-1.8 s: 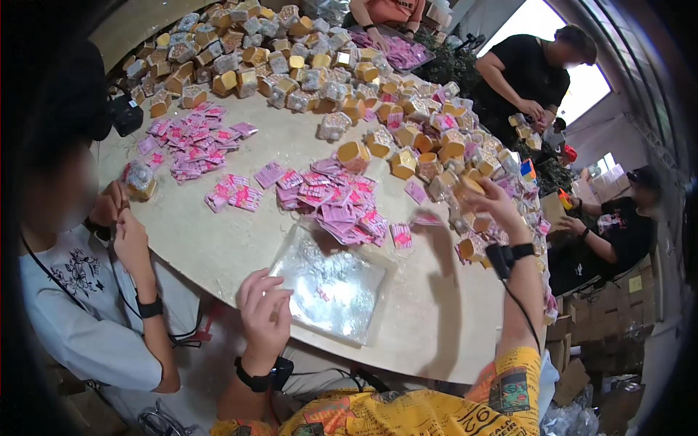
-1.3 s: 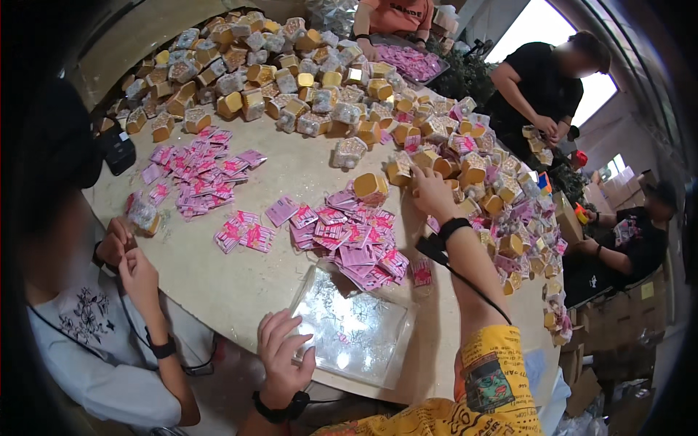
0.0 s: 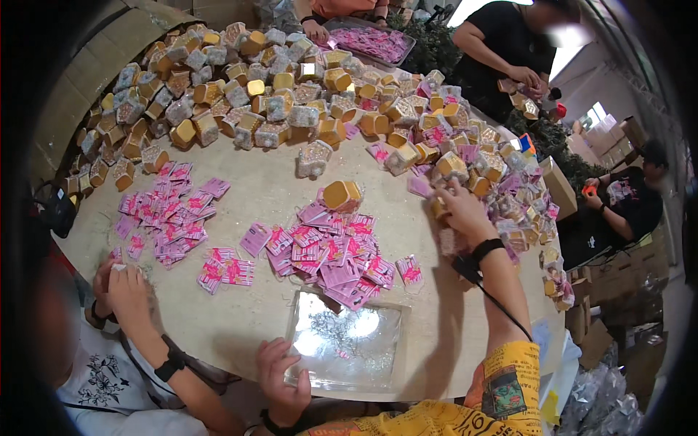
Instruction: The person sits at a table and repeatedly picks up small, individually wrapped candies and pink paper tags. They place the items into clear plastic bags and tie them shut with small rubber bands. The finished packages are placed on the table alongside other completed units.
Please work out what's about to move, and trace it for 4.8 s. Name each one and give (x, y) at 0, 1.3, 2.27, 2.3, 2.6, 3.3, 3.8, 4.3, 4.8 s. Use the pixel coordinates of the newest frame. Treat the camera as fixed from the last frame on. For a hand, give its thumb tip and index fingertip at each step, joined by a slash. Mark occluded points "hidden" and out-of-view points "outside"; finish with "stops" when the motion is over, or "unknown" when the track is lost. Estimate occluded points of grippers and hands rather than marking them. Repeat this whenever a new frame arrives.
clear plastic tray: (347, 342) (347, 342) (347, 342) (347, 342) (347, 342) (347, 342) (347, 342) (380, 349) (417, 334)
gold house-shaped ornament: (342, 196) (342, 196) (496, 170) (496, 170) hidden hidden hidden hidden hidden
pile of pink paper tags: (330, 253) (330, 253) (330, 253) (330, 253) (330, 253) (313, 247) (329, 261) stops
left hand: (304, 372)/(296, 361) (306, 377)/(297, 363) (305, 368)/(292, 351) (304, 368)/(291, 350) (311, 365)/(300, 346) (299, 266)/(275, 235) (326, 364)/(308, 319) (361, 378)/(338, 347) (361, 344)/(337, 302)
right hand: (452, 211)/(439, 193) (464, 106)/(476, 81) (491, 191)/(502, 169) (476, 203)/(485, 176) (400, 282)/(398, 245) (357, 272)/(345, 226) (467, 288)/(458, 264) (438, 290)/(431, 267) (460, 298)/(453, 279)

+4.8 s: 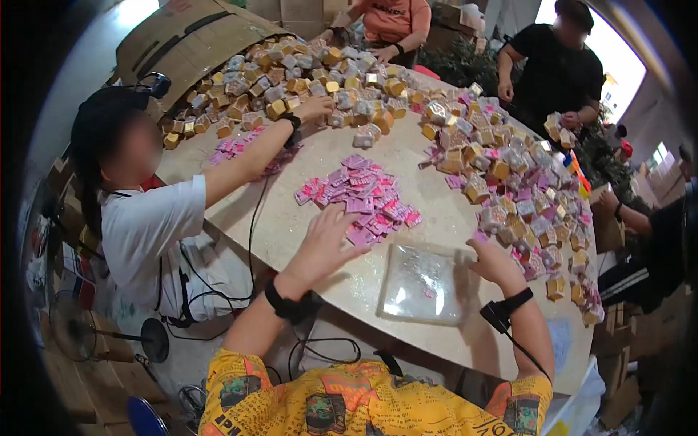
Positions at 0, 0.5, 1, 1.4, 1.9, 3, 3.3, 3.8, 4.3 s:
clear plastic tray: (426, 284) (451, 274) stops
pile of pink paper tags: (360, 196) (364, 199) (350, 210) (364, 197) stops
left hand: (366, 253)/(356, 212) (386, 154)/(379, 137) (391, 226)/(385, 203) (347, 172)/(327, 141) (343, 165)/(320, 138) (354, 169)/(322, 142) (366, 171)/(339, 138) (365, 170)/(345, 138) (365, 173)/(346, 140)
right hand: (473, 263)/(469, 244) (476, 164)/(467, 147) (415, 116)/(428, 115) (415, 105)/(424, 103) (422, 107)/(419, 96) (406, 98)/(414, 94) (387, 110)/(392, 100) (445, 116)/(448, 117) (475, 125)/(478, 118)

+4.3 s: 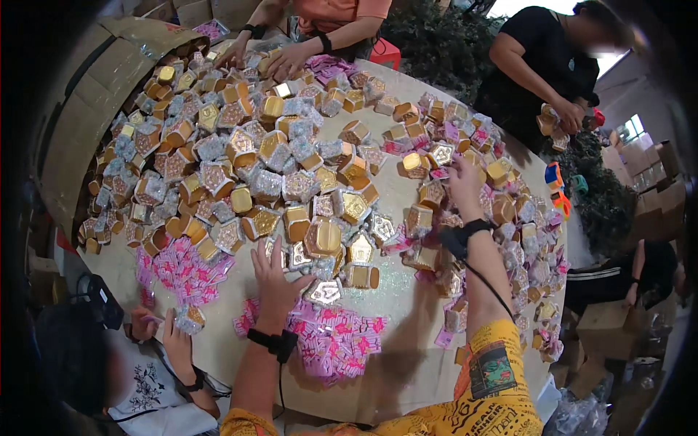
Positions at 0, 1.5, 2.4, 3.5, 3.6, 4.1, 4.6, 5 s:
left hand: (312, 278)/(279, 239) (303, 283)/(275, 247) (300, 287)/(276, 247) (370, 408)/(384, 384) (369, 407)/(383, 391) (368, 407)/(370, 402) (374, 405)/(373, 400) (369, 409)/(365, 404)
right hand: (449, 169)/(453, 156) (450, 229)/(454, 216) (467, 198)/(458, 178) (465, 379)/(460, 370) (461, 373)/(458, 366) (408, 375)/(413, 368) (419, 377)/(421, 371) (414, 376)/(414, 373)

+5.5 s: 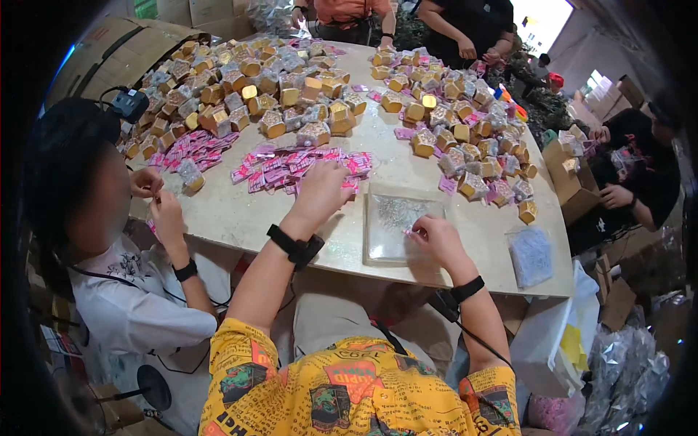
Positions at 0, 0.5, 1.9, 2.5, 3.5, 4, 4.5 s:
pink paper tag: hidden hidden (354, 194) (341, 196) (383, 207) (402, 222) (404, 228)
left hand: (350, 189)/(349, 173) (351, 229)/(348, 208) (338, 170)/(346, 176) (333, 171)/(343, 176) (383, 197)/(393, 192) (399, 210)/(411, 206) (410, 207)/(411, 205)
right hand: (412, 235)/(417, 232) (377, 177)/(378, 165) (442, 175)/(441, 166) (417, 231)/(416, 225) (425, 216)/(426, 216) (419, 213)/(419, 215) (418, 209)/(413, 212)

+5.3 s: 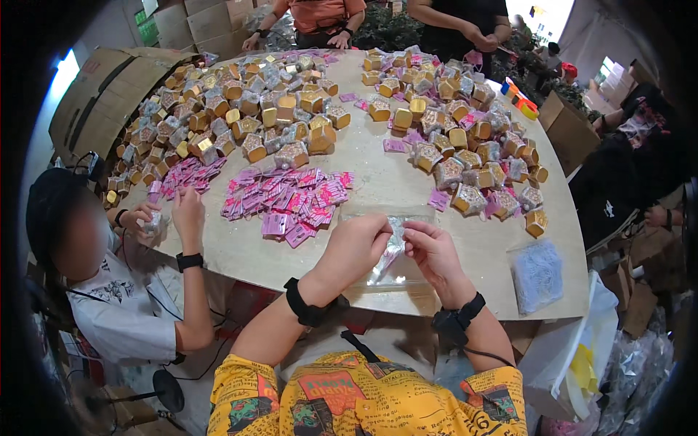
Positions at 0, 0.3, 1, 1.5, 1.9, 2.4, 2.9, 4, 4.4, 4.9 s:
pink paper tag: (389, 256) (396, 251) (400, 260) (404, 225) (508, 163) (470, 247) (389, 206) hidden hidden hidden
gold house-shaped ornament: (321, 140) (321, 140) (321, 140) (321, 140) (317, 144) (326, 132) (319, 171) (352, 173) (349, 173) (346, 174)
left hand: (387, 234)/(386, 230) (389, 245)/(389, 236) (387, 252)/(385, 244) (392, 237)/(392, 242) (327, 144)/(324, 134) (328, 129)/(323, 117) (313, 155)/(324, 155) (335, 164)/(347, 164) (328, 164)/(340, 164) (334, 166)/(342, 162)
right hand: (408, 230)/(401, 222) (406, 233)/(397, 230) (404, 244)/(402, 247) (409, 245)/(406, 236) (513, 183)/(513, 179) (465, 266)/(464, 262) (403, 205)/(406, 203) (380, 177)/(382, 174) (370, 179)/(372, 176) (373, 181)/(378, 180)

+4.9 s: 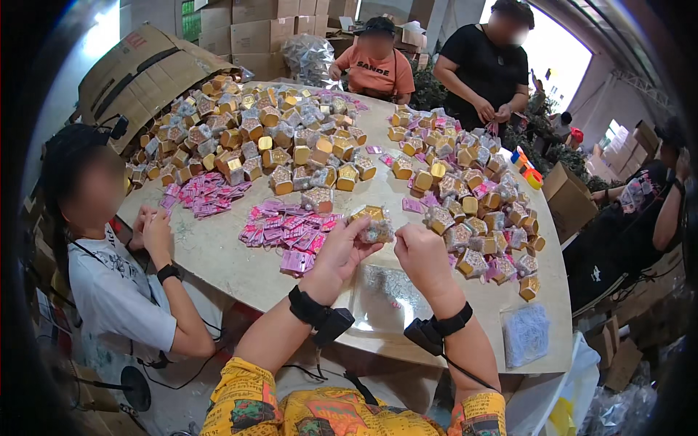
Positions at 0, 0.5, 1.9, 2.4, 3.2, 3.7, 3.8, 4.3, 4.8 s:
pink paper tag: hidden hidden hidden hidden (334, 238) (351, 240) (351, 252) (349, 240) (358, 240)
thin string loop: hidden hidden hidden hidden (396, 268) (385, 264) (378, 256) (368, 241) (374, 244)
left hand: (363, 217)/(369, 214) (376, 219)/(367, 216) (356, 268)/(356, 258) (318, 226)/(312, 222) (338, 231)/(338, 233) (351, 237)/(351, 240) (355, 248)/(356, 249) (362, 238)/(362, 240) (367, 239)/(365, 234)
right hand: (399, 238)/(402, 237) (403, 241)/(406, 240) (414, 291)/(417, 279) (408, 301)/(409, 301) (399, 271)/(401, 270) (392, 266)/(393, 264) (386, 255)/(387, 256) (376, 244)/(375, 243) (380, 249)/(379, 246)

